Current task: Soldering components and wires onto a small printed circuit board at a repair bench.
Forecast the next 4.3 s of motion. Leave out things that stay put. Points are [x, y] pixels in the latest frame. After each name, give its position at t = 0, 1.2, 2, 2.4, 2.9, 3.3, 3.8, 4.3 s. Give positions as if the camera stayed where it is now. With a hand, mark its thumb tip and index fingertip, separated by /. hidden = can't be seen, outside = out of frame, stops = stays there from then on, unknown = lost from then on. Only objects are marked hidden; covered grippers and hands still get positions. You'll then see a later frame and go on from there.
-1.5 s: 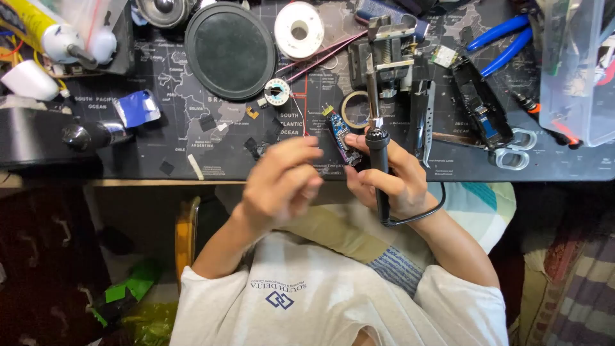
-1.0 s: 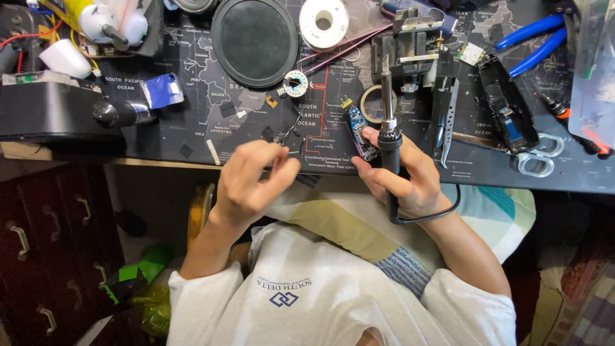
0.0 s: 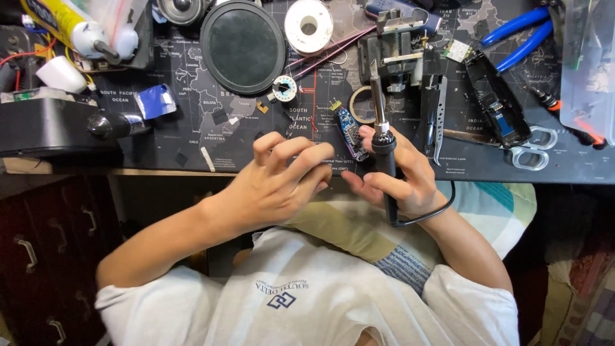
black-handled soldering iron: [383, 143] [381, 158] [386, 168] [387, 178] [391, 181] [410, 173] [431, 172] [488, 154]
short thin black wire: hidden [352, 191] [352, 200] [358, 205] [365, 209] [360, 201] hidden hidden
left hand: [326, 179]/[324, 170] [351, 197]/[342, 184] [345, 197]/[342, 196] [357, 204]/[349, 190] [367, 209]/[364, 205] [352, 195]/[358, 199] [382, 197]/[385, 198] [437, 183]/[432, 178]
right hand: [346, 170]/[368, 175] [358, 181]/[358, 188] [357, 191]/[361, 198] [366, 189]/[367, 207] [374, 192]/[369, 213] [384, 229]/[378, 214] [395, 206]/[393, 208] [445, 180]/[444, 182]

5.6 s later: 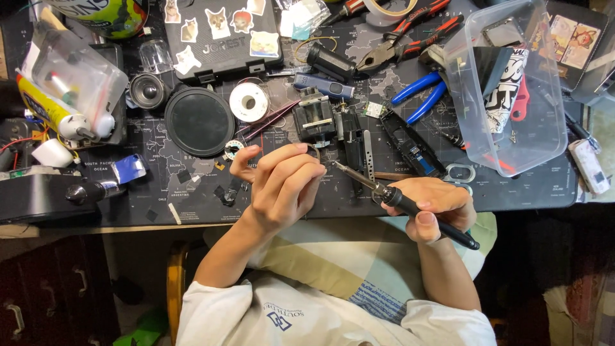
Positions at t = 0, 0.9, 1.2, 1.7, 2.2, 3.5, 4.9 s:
left hand: [326, 163]/[323, 166] [326, 165]/[323, 167] [324, 165]/[323, 167] [326, 170]/[322, 168] [327, 171]/[322, 169] [321, 169]/[317, 169] [221, 254]/[223, 246]
right hand: [421, 213]/[422, 206] [422, 212]/[421, 207] [420, 213]/[421, 207] [419, 214]/[419, 212] [417, 214]/[417, 211] [403, 224]/[408, 217] [423, 217]/[431, 203]

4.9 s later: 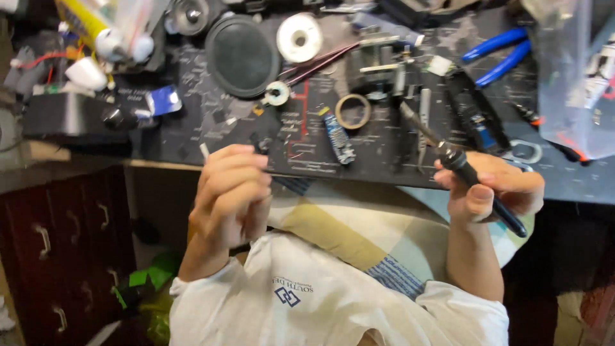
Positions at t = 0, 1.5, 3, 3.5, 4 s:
black-handled soldering iron: [455, 161] [368, 190] [364, 190] stops
left hand: [263, 196]/[264, 189] [302, 162]/[294, 163] [295, 169]/[293, 167] stops
right hand: [484, 191]/[493, 177] [395, 207]/[393, 204] [389, 208]/[387, 204] stops

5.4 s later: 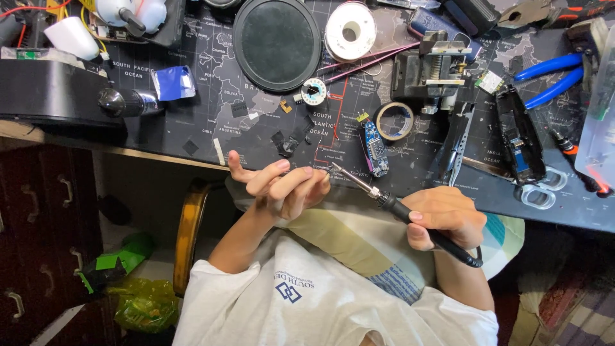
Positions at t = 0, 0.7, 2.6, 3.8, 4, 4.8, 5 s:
black-handled soldering iron: [388, 201] [405, 196] [504, 205] [398, 219] [396, 216] [423, 173] [423, 169]
short thin black wire: [327, 169] hidden hidden [370, 219] [367, 217] [376, 192] [376, 192]
left hand: [325, 178]/[319, 172] [326, 184]/[314, 177] [361, 198]/[356, 193] [372, 225]/[363, 219] [371, 220]/[365, 218] [380, 198]/[371, 206] [383, 202]/[377, 208]
right hand: [413, 225]/[412, 220] [426, 221]/[430, 214] [511, 240]/[476, 226] [384, 236]/[395, 249] [388, 243]/[386, 233] [391, 201]/[421, 212] [395, 197]/[424, 206]

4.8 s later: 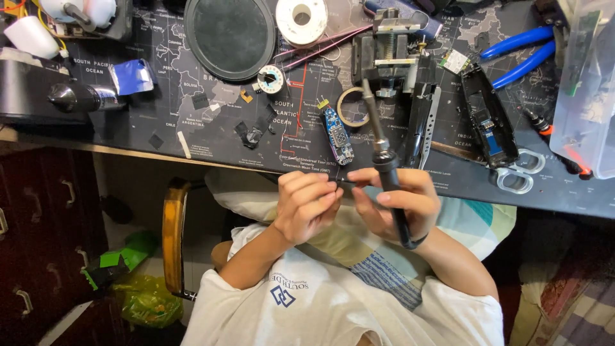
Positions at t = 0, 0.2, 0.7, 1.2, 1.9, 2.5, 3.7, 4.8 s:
black-handled soldering iron: [385, 161] [385, 157] [376, 144] [376, 167] [370, 204] [361, 205] [350, 213] [382, 171]
short thin black wire: [340, 181] [341, 181] [333, 169] [331, 188] [329, 213] [329, 222] [325, 230] hidden
left hand: [344, 187]/[336, 195] [347, 191]/[343, 197] [330, 167]/[327, 174] [323, 182]/[318, 187] [332, 216]/[325, 211] [326, 220]/[324, 217] [324, 224]/[321, 224] [326, 168]/[319, 173]
right hand: [357, 190]/[382, 199] [361, 185]/[384, 194] [355, 169]/[363, 174] [351, 187]/[369, 200] [341, 218]/[357, 239] [339, 222]/[357, 242] [350, 229]/[359, 248] [381, 209]/[382, 206]

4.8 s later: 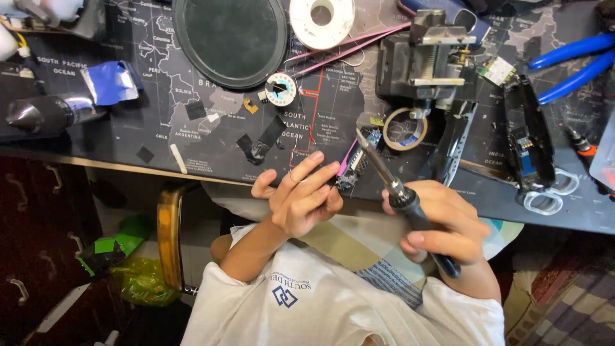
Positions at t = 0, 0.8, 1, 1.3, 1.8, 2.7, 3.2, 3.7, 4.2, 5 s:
black-handled soldering iron: [405, 200] [402, 195] [374, 215] [374, 253] [375, 294] [358, 250] [371, 230] [395, 196] [371, 192] [457, 209]
short thin black wire: hidden hidden [342, 248] [345, 296] [341, 317] [327, 273] hidden hidden hidden hidden
left hand: [340, 189]/[331, 192] [341, 217]/[329, 213] [344, 256]/[337, 246] [349, 295]/[343, 291] [345, 317]/[343, 309] [331, 271]/[328, 270] [340, 266]/[335, 252] [350, 244]/[356, 243] [318, 249]/[320, 241] [206, 119]/[193, 137]
right hand: [403, 243]/[404, 241] [373, 221]/[373, 228] [356, 238]/[354, 248] [354, 280]/[352, 290] [345, 319]/[351, 323] [344, 273]/[338, 272] [356, 261]/[352, 248] [381, 231]/[375, 219] [350, 232]/[354, 218] [431, 254]/[430, 229]

